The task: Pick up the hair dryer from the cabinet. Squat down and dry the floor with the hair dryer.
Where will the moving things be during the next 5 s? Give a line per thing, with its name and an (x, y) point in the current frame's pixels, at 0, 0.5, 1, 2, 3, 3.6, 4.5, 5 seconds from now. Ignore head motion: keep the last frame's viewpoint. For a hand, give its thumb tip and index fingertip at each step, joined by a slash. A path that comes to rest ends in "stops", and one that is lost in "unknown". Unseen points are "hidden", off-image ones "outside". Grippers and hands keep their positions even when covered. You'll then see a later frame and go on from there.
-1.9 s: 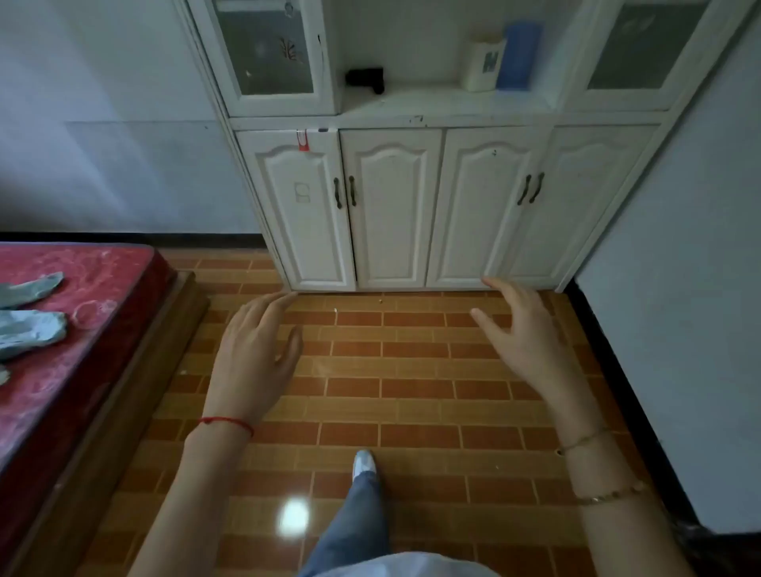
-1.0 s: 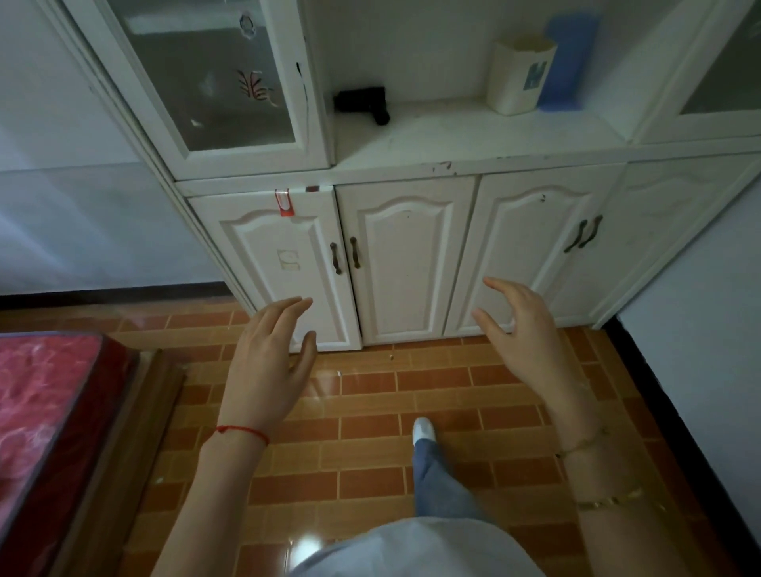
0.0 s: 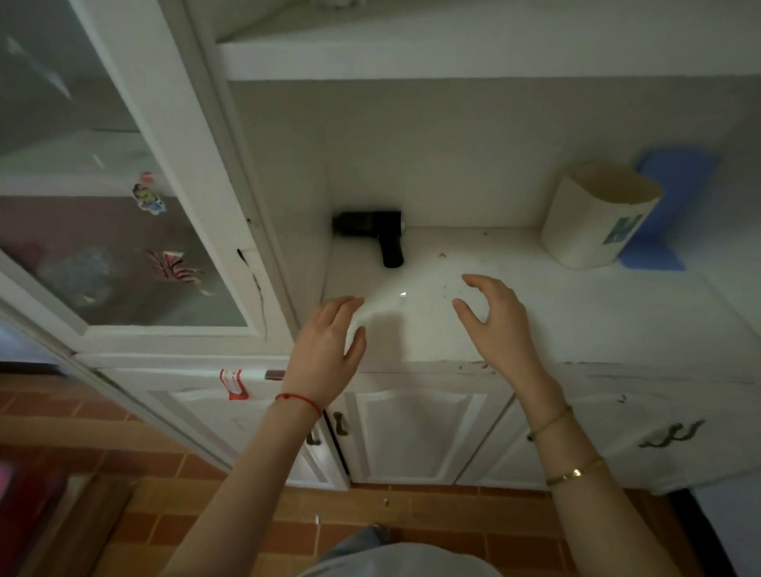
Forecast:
black handheld hair dryer: (376, 226) (376, 226) (378, 225) (437, 249) outside outside outside outside
left hand: (358, 330)/(358, 304) (363, 313)/(360, 303) (360, 316)/(359, 298) (360, 317)/(359, 305) (623, 443)/(639, 438) outside outside outside
right hand: (457, 301)/(463, 280) (402, 239)/(414, 237) (376, 233)/(391, 244) (426, 266)/(424, 263) outside outside outside outside

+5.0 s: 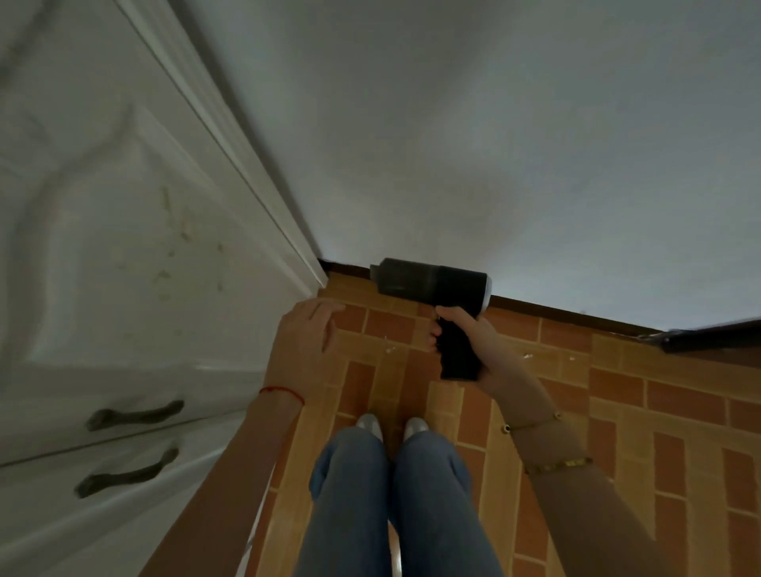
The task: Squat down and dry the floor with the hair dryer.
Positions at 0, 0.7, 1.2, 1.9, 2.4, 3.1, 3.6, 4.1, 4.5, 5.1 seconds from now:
black handheld hair dryer: (444, 290) (404, 320) (400, 325) (402, 326) (397, 319) (359, 292) (336, 293) (323, 315) (332, 305) (356, 282)
left hand: (338, 324)/(336, 317) (350, 353)/(348, 343) (351, 361)/(348, 348) (350, 361)/(348, 347) (350, 358)/(346, 345) stops
right hand: (431, 313)/(434, 318) (399, 331)/(400, 333) (396, 338)/(397, 339) (399, 334)/(395, 337) (391, 328)/(397, 321) (351, 300)/(358, 286) (331, 301)/(336, 296) (321, 324)/(322, 317) (326, 314)/(332, 300) (347, 289)/(358, 274)

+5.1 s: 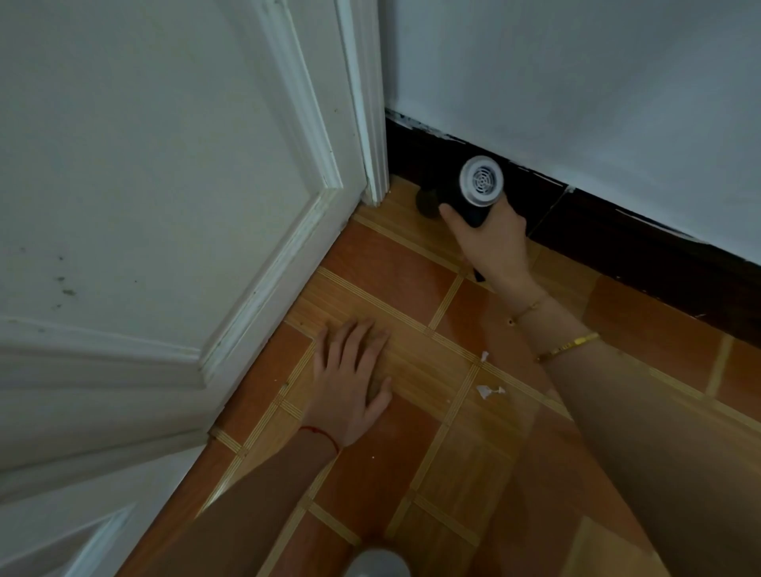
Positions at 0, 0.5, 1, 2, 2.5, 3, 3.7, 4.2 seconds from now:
black handheld hair dryer: (466, 196) (436, 187) (443, 186) (563, 340) (558, 373) (578, 351) (634, 292) (559, 252)
left hand: (391, 374)/(385, 333) (390, 373)/(385, 331) (390, 373)/(384, 332) (398, 373)/(383, 340) (396, 373)/(381, 340) (424, 379)/(423, 340) (473, 373)/(474, 335) (474, 375)/(475, 334)
right hand: (439, 205)/(474, 184) (407, 194)/(436, 177) (417, 197)/(456, 170) (541, 359)/(562, 354) (538, 395)/(552, 356) (553, 367)/(577, 337) (601, 296)/(645, 283) (536, 258)/(580, 237)

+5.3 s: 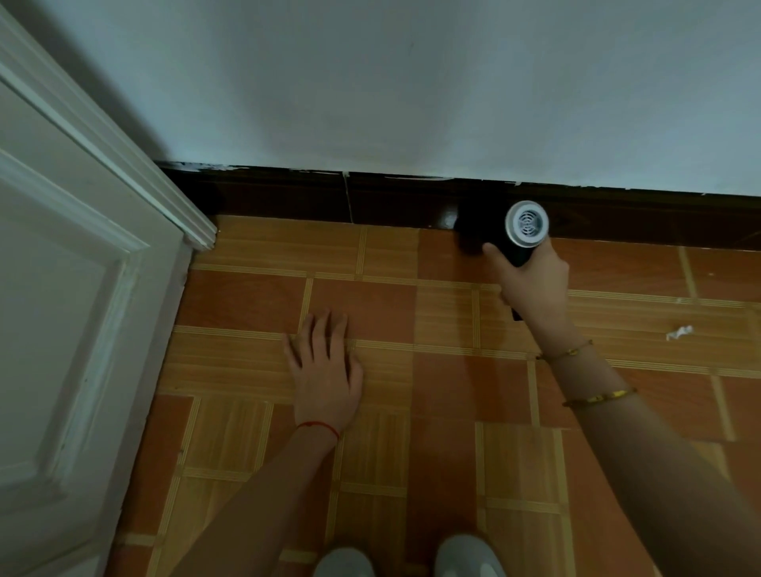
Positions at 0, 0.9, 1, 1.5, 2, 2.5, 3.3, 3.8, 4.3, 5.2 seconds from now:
black handheld hair dryer: (511, 234) (517, 242) (544, 242) (549, 249) (546, 293) (574, 317) (574, 258) (603, 246) (633, 247) (643, 254)
left hand: (351, 353)/(339, 321) (351, 352)/(340, 321) (351, 353)/(340, 321) (352, 354)/(340, 321) (352, 357)/(342, 325) (433, 358)/(434, 324) (462, 347)/(460, 313) (467, 346)/(459, 314) (492, 354)/(482, 321) (518, 342)/(505, 307)
right hand: (485, 244)/(518, 229) (492, 255)/(525, 236) (518, 252)/(558, 234) (524, 259)/(566, 236) (524, 310)/(552, 279) (551, 333)/(578, 314) (555, 274)/(582, 240) (586, 262)/(614, 230) (616, 261)/(643, 233) (626, 271)/(642, 244)

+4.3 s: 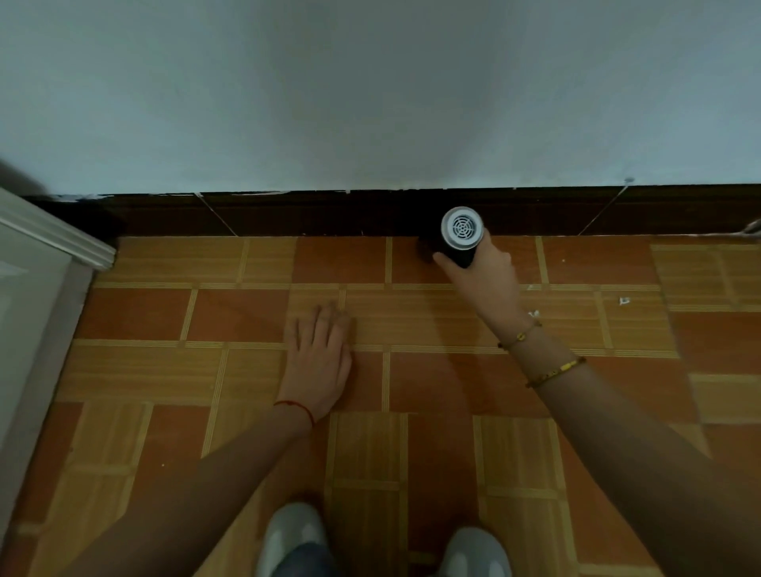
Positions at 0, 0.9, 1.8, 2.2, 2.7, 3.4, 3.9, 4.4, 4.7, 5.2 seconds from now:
black handheld hair dryer: (454, 239) (469, 245) (421, 232) (357, 227) (289, 221) (425, 227) (476, 240) (486, 250) (489, 248) (515, 236)
left hand: (344, 347)/(342, 317) (377, 334)/(370, 302) stops
right hand: (434, 253)/(469, 225) (449, 262)/(474, 236) (405, 249)/(422, 212) (343, 245)/(360, 207) (278, 240)/(295, 204) (406, 246)/(427, 219) (458, 257)/(486, 226) (464, 267)/(489, 243) (466, 265)/(492, 243) (489, 247)/(518, 225)

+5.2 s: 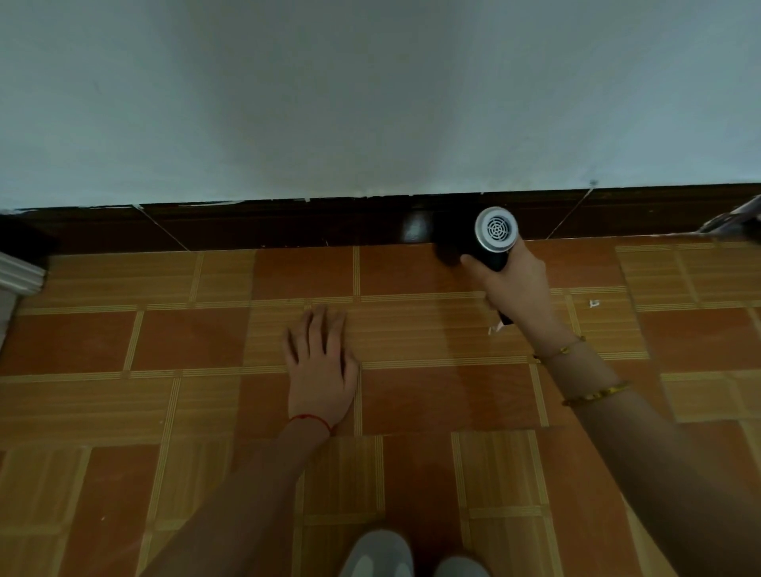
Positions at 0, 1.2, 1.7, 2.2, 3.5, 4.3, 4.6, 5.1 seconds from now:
black handheld hair dryer: (485, 242) (555, 272) (559, 292) (551, 304) (599, 245) (575, 248) (572, 241) (612, 239)
left hand: (346, 351)/(337, 315) (406, 355)/(405, 321) (407, 356)/(405, 320) (408, 358)/(405, 321) (455, 324)/(444, 295) (456, 325)/(445, 294) (460, 322)/(444, 292) (494, 337)/(484, 307)
right hand: (460, 255)/(488, 230) (539, 289)/(558, 263) (542, 310)/(560, 282) (529, 322)/(555, 288) (572, 258)/(600, 239) (564, 266)/(574, 236) (562, 260)/(568, 230) (598, 256)/(615, 226)

